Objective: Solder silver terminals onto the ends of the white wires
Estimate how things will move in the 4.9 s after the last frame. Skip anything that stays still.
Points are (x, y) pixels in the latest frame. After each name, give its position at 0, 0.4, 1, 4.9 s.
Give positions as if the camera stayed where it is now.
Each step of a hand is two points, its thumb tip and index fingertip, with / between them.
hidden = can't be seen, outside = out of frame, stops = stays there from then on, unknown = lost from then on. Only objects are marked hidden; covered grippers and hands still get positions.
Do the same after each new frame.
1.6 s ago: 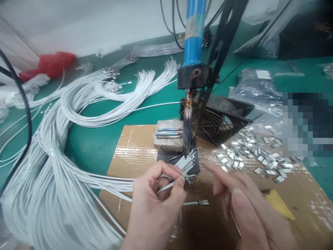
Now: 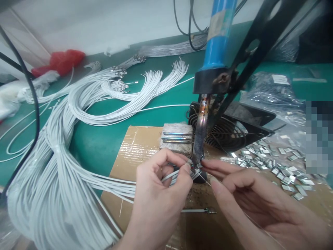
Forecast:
thin solder wire: hidden hidden (250, 221) (247, 215)
left hand: (193, 163)/(188, 171) (194, 167)/(190, 173) (191, 170)/(190, 173) (193, 173)/(190, 174)

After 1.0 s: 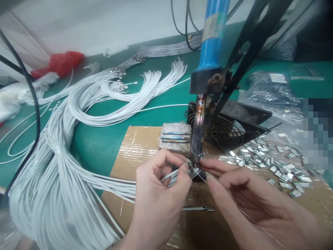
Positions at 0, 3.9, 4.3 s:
thin solder wire: (247, 217) (244, 211) (243, 209)

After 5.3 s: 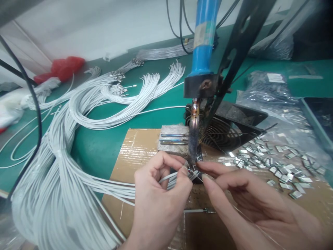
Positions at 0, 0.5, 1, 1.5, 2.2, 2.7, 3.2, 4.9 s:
white wire with silver terminal: (191, 210) (191, 210) (191, 210) (191, 210) (191, 210) (191, 210) (191, 210) (174, 221)
white wire with silver terminal: (168, 178) (168, 178) (169, 178) (168, 178) (168, 179) (168, 179) (168, 179) (177, 215)
left hand: (188, 172)/(186, 176) (188, 173)/(188, 176) (188, 173)/(188, 176) (188, 172)/(187, 176) (189, 172)/(187, 177) (189, 171)/(186, 175) (190, 171)/(187, 176) (192, 208)/(200, 226)

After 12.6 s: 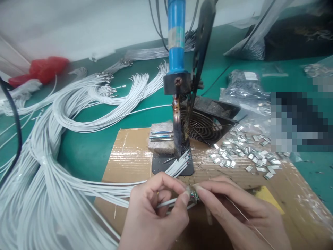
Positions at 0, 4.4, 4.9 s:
pair of white wire ends: (168, 203) (157, 172) (157, 172)
left hand: (191, 196)/(184, 201) (175, 160)/(172, 167) (178, 164)/(173, 168)

